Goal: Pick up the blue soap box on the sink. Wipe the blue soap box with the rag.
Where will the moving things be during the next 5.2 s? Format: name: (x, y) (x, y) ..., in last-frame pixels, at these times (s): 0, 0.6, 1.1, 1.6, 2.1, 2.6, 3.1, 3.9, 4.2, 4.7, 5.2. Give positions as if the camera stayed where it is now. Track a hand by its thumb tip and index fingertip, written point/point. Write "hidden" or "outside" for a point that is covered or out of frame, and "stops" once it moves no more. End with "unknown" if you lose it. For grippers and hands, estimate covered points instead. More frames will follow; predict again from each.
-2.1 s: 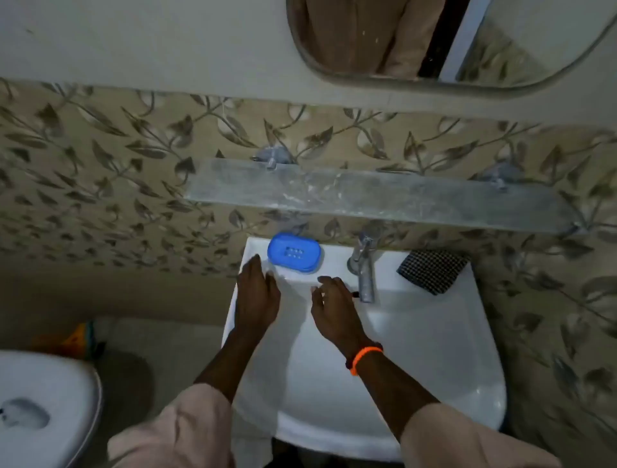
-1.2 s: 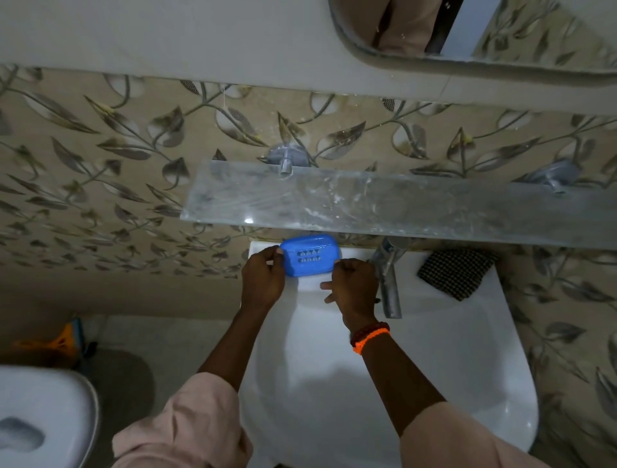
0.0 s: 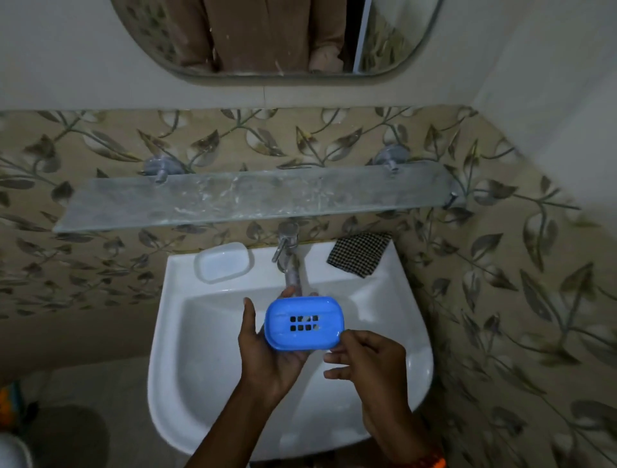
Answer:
blue soap box: (304, 323) (290, 320) (282, 320) (279, 327) (258, 333) (238, 363) (232, 366) (211, 349) (205, 363) (210, 361) (204, 364)
black and white checkered rag: (359, 254) (359, 254) (359, 254) (363, 280) (348, 334) (277, 344) (272, 342) (217, 380) (233, 374) (250, 368) (252, 364)
left hand: (259, 297)/(299, 295) (266, 300)/(310, 304) (258, 301)/(300, 303) (255, 306)/(298, 305) (230, 311)/(279, 303) (218, 331)/(271, 324) (213, 332)/(266, 327) (200, 328)/(254, 324) (188, 332)/(247, 324) (174, 329)/(237, 320) (173, 329)/(236, 319)
right hand: (340, 334)/(336, 337) (342, 311)/(347, 316) (361, 288)/(363, 277) (372, 272)/(378, 279) (371, 306)/(360, 301) (268, 346)/(272, 326) (261, 348)/(264, 326) (192, 391)/(190, 369) (223, 380)/(220, 364) (248, 370)/(239, 351) (261, 376)/(245, 354)

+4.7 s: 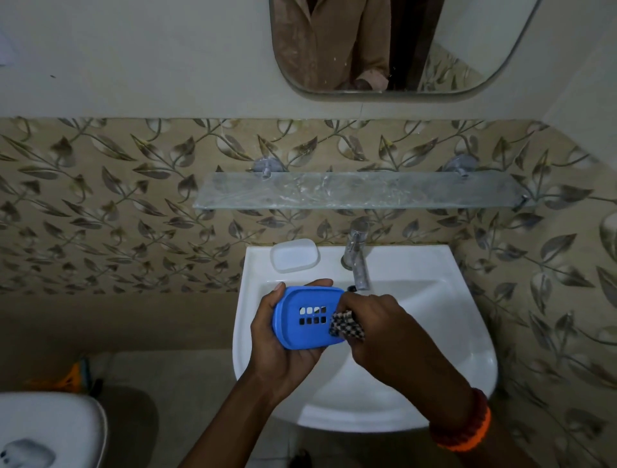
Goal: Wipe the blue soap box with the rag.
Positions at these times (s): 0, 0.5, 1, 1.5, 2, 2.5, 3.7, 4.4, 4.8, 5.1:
blue soap box: (311, 317) (311, 315) (310, 305) (315, 298) (311, 299) (312, 299) (329, 307) (326, 312) (321, 315) (319, 311)
black and white checkered rag: (346, 325) (346, 324) (325, 325) (320, 323) (323, 324) (326, 317) (393, 312) (383, 309) (379, 311) (361, 342)
left hand: (283, 288)/(326, 292) (286, 286)/(328, 289) (289, 283)/(328, 284) (299, 280)/(335, 284) (297, 278)/(335, 282) (301, 278)/(340, 283) (345, 314)/(344, 274) (345, 327)/(339, 282) (343, 328)/(338, 281) (340, 335)/(345, 282)
right hand: (346, 325)/(339, 309) (354, 334)/(342, 313) (315, 327)/(312, 311) (306, 321)/(301, 304) (318, 329)/(308, 311) (320, 320)/(313, 298) (368, 296)/(370, 291) (377, 311)/(363, 285) (373, 311)/(354, 293) (349, 336)/(331, 310)

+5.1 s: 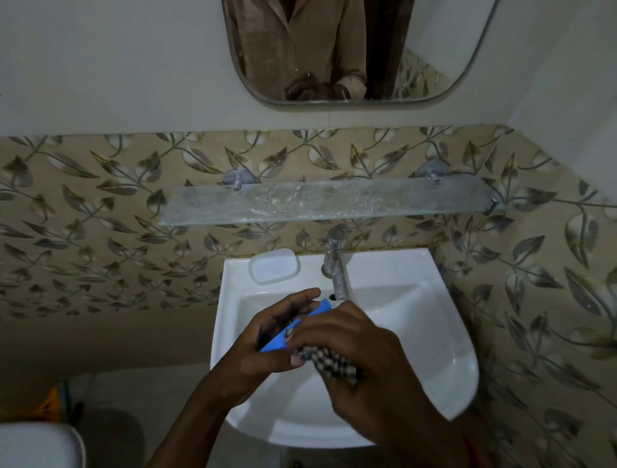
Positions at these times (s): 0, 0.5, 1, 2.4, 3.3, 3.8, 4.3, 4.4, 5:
blue soap box: (289, 330) (303, 320) (305, 333) (312, 328) (311, 314) (323, 345) (321, 340) (317, 340) (312, 347)
black and white checkered rag: (330, 363) (362, 323) (336, 342) (338, 335) (372, 309) (353, 324) (373, 324) (355, 348) (349, 367)
left hand: (310, 355)/(317, 296) (316, 342)/(322, 291) (338, 351)/(344, 321) (318, 332)/(328, 332) (300, 318)/(312, 284) (342, 330)/(341, 304) (347, 363)/(339, 304) (343, 362)/(337, 305) (350, 391)/(342, 315)
right hand: (319, 357)/(296, 333) (335, 313)/(339, 295) (336, 343)/(327, 308) (339, 324)/(328, 302) (354, 307)/(352, 284) (359, 320)/(343, 287) (351, 318)/(348, 288) (347, 339)/(332, 303) (332, 352)/(319, 318)

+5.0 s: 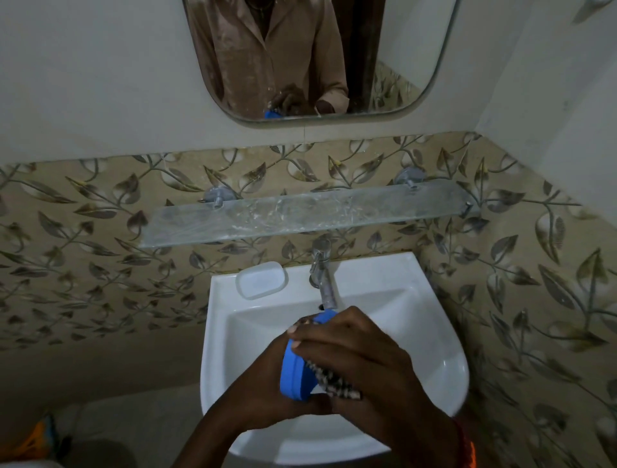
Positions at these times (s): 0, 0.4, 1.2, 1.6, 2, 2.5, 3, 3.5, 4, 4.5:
blue soap box: (299, 362) (311, 357) (288, 348) (311, 353) (297, 338) (294, 351) (299, 329) (315, 309) (340, 323) (328, 322)
black and white checkered rag: (334, 380) (359, 351) (354, 391) (349, 310) (296, 376) (301, 363) (301, 395) (328, 379) (363, 300) (353, 294)
left hand: (338, 403)/(328, 326) (322, 379)/(310, 304) (260, 316)/(313, 323) (278, 320)/(325, 318) (270, 313)/(318, 319) (277, 316)/(320, 320) (272, 300)/(318, 311) (289, 277)/(334, 289) (316, 288)/(349, 289) (301, 290)/(339, 288)
right hand: (317, 366)/(300, 333) (340, 336)/(334, 314) (337, 369)/(330, 356) (342, 311)/(331, 293) (306, 407)/(280, 363) (309, 382)/(281, 349) (307, 413)/(279, 385) (330, 391)/(303, 367) (361, 310)/(352, 285) (347, 296)/(341, 287)

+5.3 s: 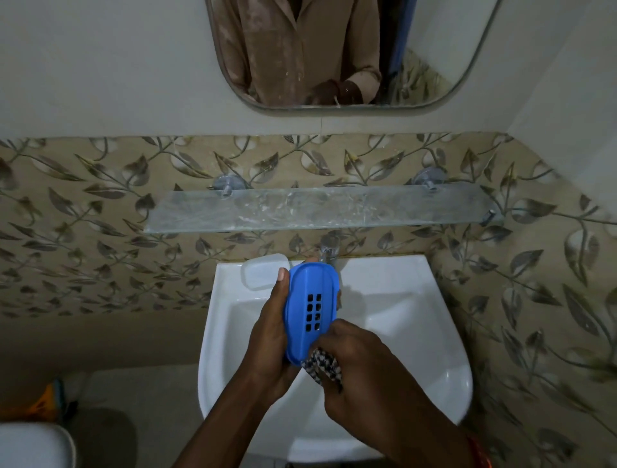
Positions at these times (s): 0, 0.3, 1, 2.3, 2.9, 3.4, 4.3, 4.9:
blue soap box: (311, 313) (310, 316) (324, 332) (312, 316) (330, 324) (330, 331) (315, 316) (321, 329)
black and white checkered rag: (323, 366) (336, 332) (356, 299) (340, 348) (378, 380) (398, 389) (322, 362) (333, 328)
left hand: (284, 273)/(325, 278) (281, 276)/(320, 275) (307, 289)/(341, 294) (290, 275)/(333, 287) (333, 279)/(350, 290) (304, 281)/(344, 295) (289, 273)/(325, 268) (300, 280)/(340, 283)
right hand: (313, 365)/(303, 349) (328, 332)/(326, 320) (349, 300)/(348, 293) (328, 345)/(322, 334) (357, 335)/(354, 328) (375, 348)/(372, 340) (310, 361)/(296, 346) (334, 341)/(324, 320)

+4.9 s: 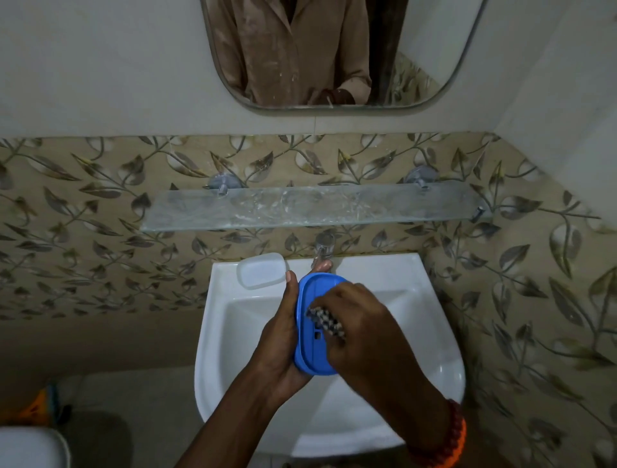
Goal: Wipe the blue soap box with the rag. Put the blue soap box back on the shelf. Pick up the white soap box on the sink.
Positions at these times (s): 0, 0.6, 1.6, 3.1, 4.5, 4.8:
blue soap box: (316, 323) (320, 324) (315, 301) (313, 201) stops
black and white checkered rag: (328, 321) (332, 295) (381, 345) (354, 279) (321, 344) (321, 326)
white soap box: (262, 271) (262, 271) (262, 271) (262, 271) (264, 271) (275, 286)
left hand: (295, 275)/(334, 278) (296, 274)/(329, 271) (303, 255)/(323, 265) (307, 212)/(284, 181) (272, 288)/(241, 261) (282, 308)/(254, 269)
right hand: (329, 334)/(319, 313) (331, 306)/(328, 287) (352, 328)/(349, 320) (326, 247)/(345, 191) (306, 314)/(310, 313) (311, 302)/(311, 295)

